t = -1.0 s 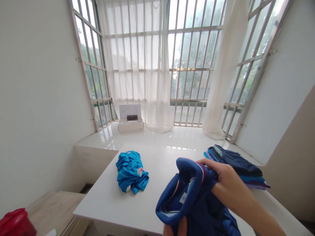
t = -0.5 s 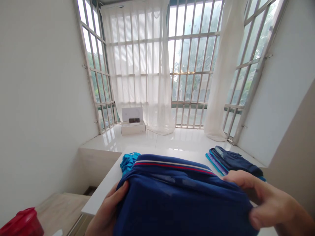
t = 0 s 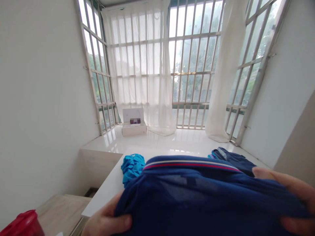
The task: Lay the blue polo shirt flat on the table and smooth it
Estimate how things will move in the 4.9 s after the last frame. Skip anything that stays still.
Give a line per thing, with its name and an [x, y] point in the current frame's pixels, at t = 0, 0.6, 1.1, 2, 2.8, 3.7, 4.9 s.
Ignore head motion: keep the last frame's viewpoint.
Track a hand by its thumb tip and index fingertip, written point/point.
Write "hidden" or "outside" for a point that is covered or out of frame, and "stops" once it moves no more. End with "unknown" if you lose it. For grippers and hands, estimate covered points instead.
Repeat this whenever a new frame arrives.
dark blue polo shirt with striped collar: [197, 210] [183, 190] [178, 193] [181, 194] [181, 194] [182, 196] [185, 188]
left hand: [132, 211]/[146, 188] [159, 147]/[160, 147] [169, 161]/[168, 154] [181, 183]/[175, 170] [185, 171]/[181, 162] [188, 168]/[186, 163] [194, 163]/[194, 163]

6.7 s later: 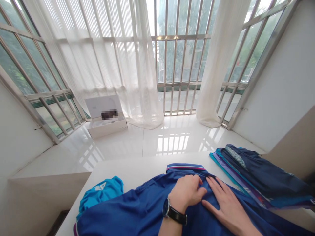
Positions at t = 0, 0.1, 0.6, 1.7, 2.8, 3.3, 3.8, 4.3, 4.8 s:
dark blue polo shirt with striped collar: [187, 222] [190, 224] [194, 223] outside outside outside outside outside outside
left hand: [205, 190]/[203, 185] [201, 187]/[199, 187] [187, 183]/[183, 183] [118, 218]/[120, 206] outside [69, 230]/[66, 225] [191, 217]/[193, 212] [202, 218]/[192, 189] [196, 174]/[192, 167]
right hand: [203, 199]/[205, 179] [204, 196]/[207, 178] [203, 197]/[206, 178] [202, 198]/[207, 178] [203, 195]/[206, 178] [202, 201]/[206, 180] outside outside outside

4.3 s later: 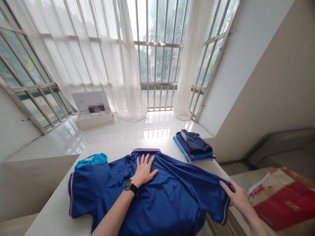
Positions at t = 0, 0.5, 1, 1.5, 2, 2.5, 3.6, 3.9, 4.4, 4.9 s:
dark blue polo shirt with striped collar: [150, 200] [150, 196] [151, 195] [153, 193] [148, 186] stops
left hand: [157, 170]/[154, 157] [158, 147]/[157, 144] [163, 148]/[158, 153] [157, 147]/[157, 143] [139, 170]/[133, 161] [141, 162]/[140, 159] [146, 162]/[144, 154] [149, 166]/[146, 154] stops
right hand: [219, 182]/[220, 183] [221, 182]/[225, 178] [211, 187]/[214, 180] [211, 188]/[212, 178] [157, 172]/[158, 162] [154, 163]/[153, 163] [153, 168]/[156, 158] stops

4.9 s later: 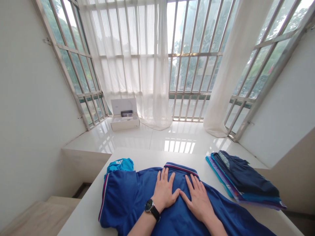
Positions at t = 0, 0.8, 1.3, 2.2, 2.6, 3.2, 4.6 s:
left hand: [181, 189]/[175, 173] [179, 186]/[174, 172] [178, 184]/[170, 168] [181, 190]/[180, 175] stops

